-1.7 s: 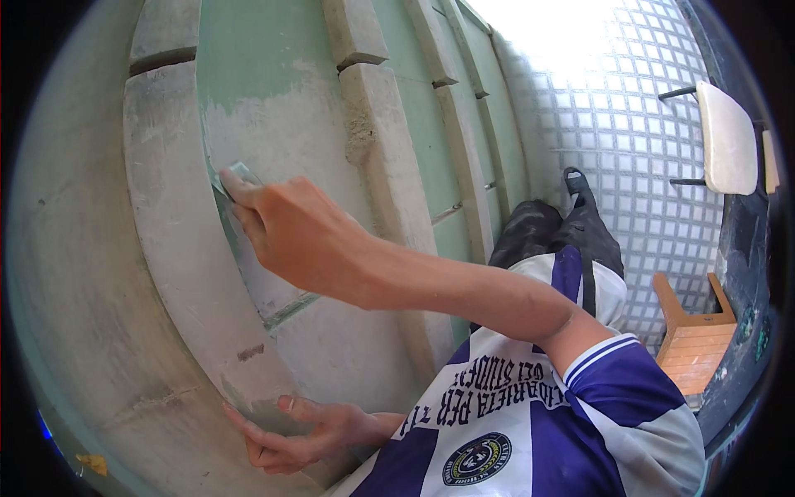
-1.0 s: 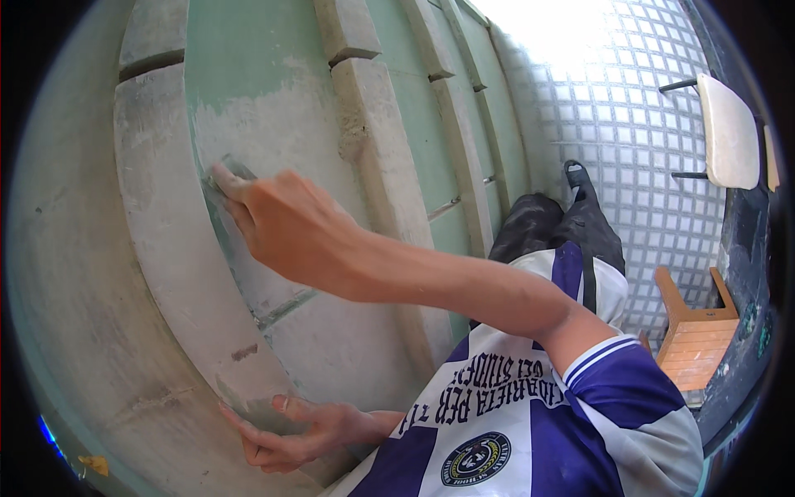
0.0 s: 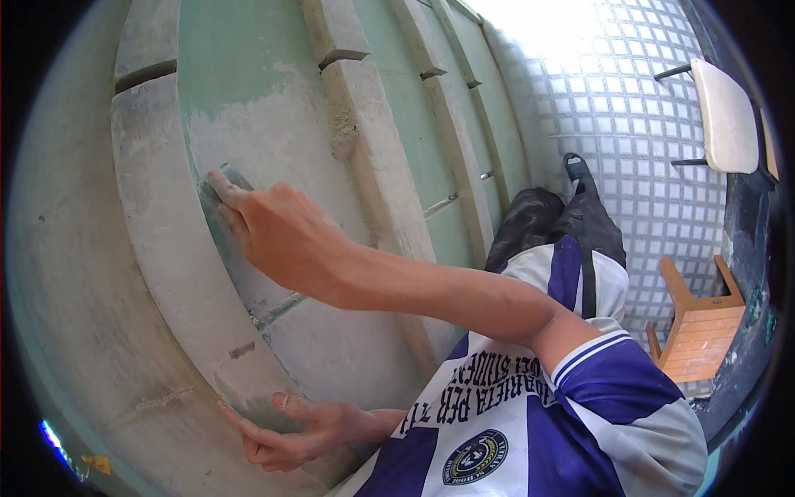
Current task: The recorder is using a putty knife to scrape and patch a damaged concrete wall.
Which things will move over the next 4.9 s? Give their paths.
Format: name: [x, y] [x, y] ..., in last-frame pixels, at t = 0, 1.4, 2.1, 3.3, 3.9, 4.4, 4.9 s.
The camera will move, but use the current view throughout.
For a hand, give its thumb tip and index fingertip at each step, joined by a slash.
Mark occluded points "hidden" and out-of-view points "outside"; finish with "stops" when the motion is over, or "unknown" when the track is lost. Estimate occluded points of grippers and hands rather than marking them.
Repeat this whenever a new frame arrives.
putty knife with black and yellow handle: [238, 179] [221, 134] [255, 199] [271, 236] [270, 225] [254, 205] [255, 196]
right hand: [232, 214]/[226, 180] [225, 157]/[230, 154] [267, 242]/[241, 189] [266, 271]/[248, 227] [270, 259]/[250, 209] [255, 241]/[237, 195] [257, 237]/[239, 186]

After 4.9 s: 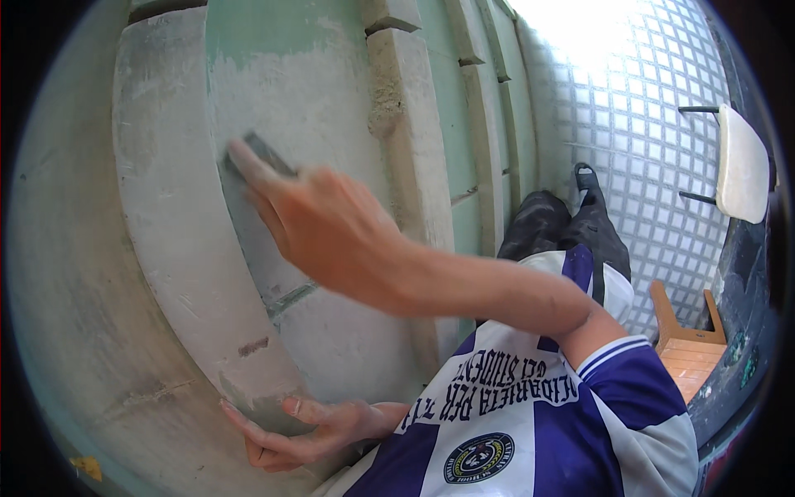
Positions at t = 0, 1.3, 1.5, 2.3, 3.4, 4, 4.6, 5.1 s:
putty knife with black and yellow handle: [276, 162] [288, 222] [304, 263] [297, 194] [310, 250] [280, 171] [301, 201] [490, 116]
left hand: [280, 408]/[222, 405] [281, 410]/[219, 409] [281, 411]/[220, 408] [284, 405]/[221, 402] [279, 408]/[221, 404] [282, 408]/[217, 407] [292, 410]/[214, 410] [268, 380]/[214, 397]
right hand: [273, 210]/[258, 148] [307, 274]/[258, 213] [314, 291]/[261, 231] [300, 240]/[249, 210] [318, 278]/[273, 237] [275, 238]/[259, 173] [310, 246]/[289, 180] [471, 70]/[472, 67]

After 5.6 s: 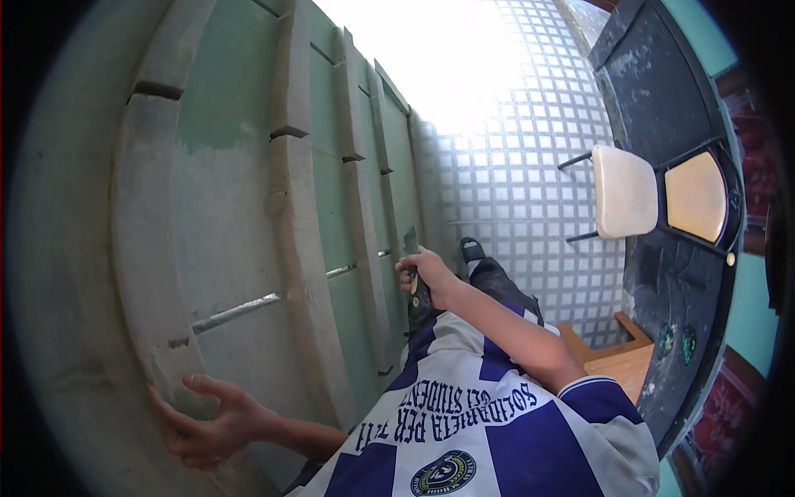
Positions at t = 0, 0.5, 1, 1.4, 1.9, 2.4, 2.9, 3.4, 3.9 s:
putty knife with black and yellow handle: [415, 278] [428, 267] [456, 280] [368, 195] [297, 185] [294, 162] [301, 194] [307, 222] [298, 221]
left hand: [180, 377]/[147, 389] [188, 380]/[155, 387] [187, 369]/[154, 372] [193, 379]/[159, 381] [186, 398]/[171, 410] [190, 393]/[172, 401] [192, 389]/[174, 394] [196, 385]/[170, 387] [193, 385]/[164, 389]
right hand: [400, 257]/[400, 249] [413, 259]/[408, 255] [436, 267]/[436, 275] [345, 202]/[334, 166] [274, 176]/[271, 168] [267, 138]/[264, 124] [270, 166]/[274, 153] [273, 192]/[275, 190] [267, 195]/[264, 178]

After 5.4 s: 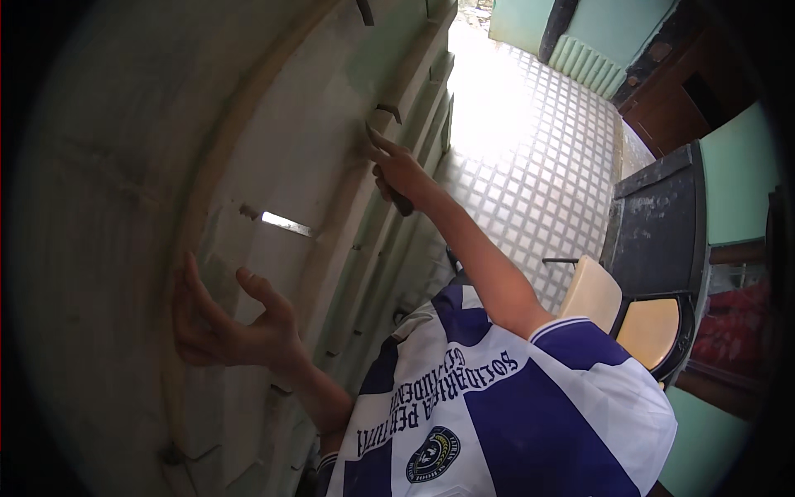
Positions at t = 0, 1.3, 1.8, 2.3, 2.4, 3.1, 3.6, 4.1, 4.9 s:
putty knife with black and yellow handle: [388, 178] [377, 163] [423, 181] [422, 145] [423, 138] [404, 123] [397, 154] [392, 167] [406, 177]
left hand: [236, 269]/[189, 254] [232, 274]/[184, 265] [329, 284]/[279, 268] [385, 223]/[353, 196] [386, 216]/[355, 191] [363, 183]/[350, 175] [364, 176]/[349, 170] [375, 179]/[356, 171] [407, 208]/[380, 196]
right hand: [371, 151]/[370, 138] [371, 129]/[363, 127] [411, 155]/[418, 134] [435, 160]/[416, 128] [440, 150]/[417, 122] [419, 127]/[403, 122] [411, 160]/[395, 151] [406, 178]/[390, 159] [416, 183]/[406, 186]

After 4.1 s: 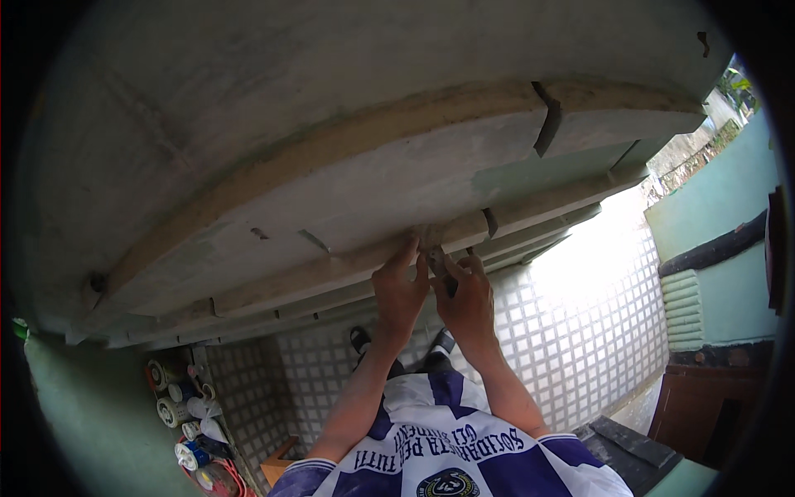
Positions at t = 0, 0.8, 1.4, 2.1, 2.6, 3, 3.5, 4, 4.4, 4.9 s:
putty knife with black and yellow handle: [440, 263] [441, 281] [444, 277] [598, 222] [614, 205] [607, 210] [533, 260] [504, 241] [487, 246] [447, 266]
left hand: [420, 257]/[414, 237] [415, 303]/[404, 276] [403, 296]/[388, 268] [395, 296]/[375, 266] [403, 296]/[388, 265] [402, 287]/[390, 258] [384, 261]/[380, 246] [404, 254]/[395, 240] [406, 247]/[401, 237] [406, 242]/[403, 236]
right hand: [439, 282]/[446, 256] [441, 294]/[435, 286] [440, 290]/[441, 274] [595, 228]/[590, 223] [607, 208]/[607, 206] [608, 216]/[609, 208] [533, 281]/[539, 254] [512, 253]/[508, 236] [492, 260]/[489, 246] [450, 279]/[452, 262]

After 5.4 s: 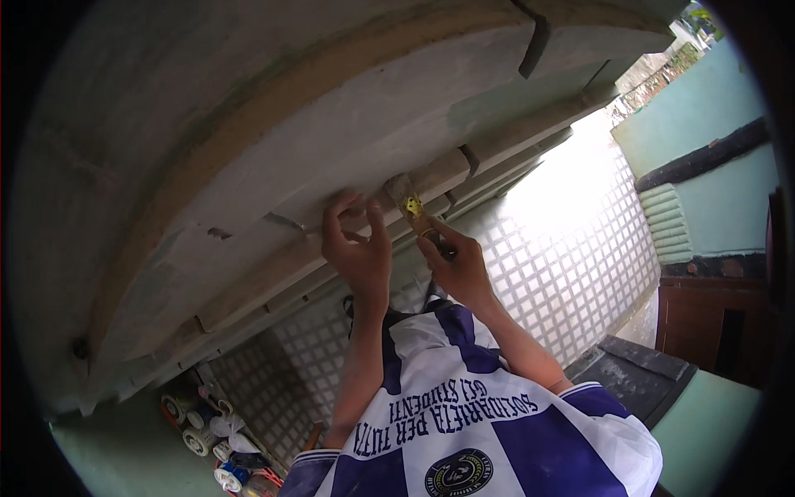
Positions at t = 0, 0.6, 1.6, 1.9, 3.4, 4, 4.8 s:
putty knife with black and yellow handle: [424, 225] [605, 129] [451, 220] [424, 212] [409, 201] [435, 182] [415, 198]
left hand: [373, 205]/[360, 193] [346, 228]/[324, 214] [311, 266]/[303, 250] [262, 303]/[247, 288] [148, 293]/[123, 257] [151, 292]/[121, 255] [152, 301]/[123, 253]
right hand: [423, 242]/[428, 217] [597, 135]/[602, 127] [433, 232]/[467, 194] [403, 212]/[441, 169] [423, 183]/[440, 164] [433, 169]/[455, 148] [421, 185]/[439, 157]

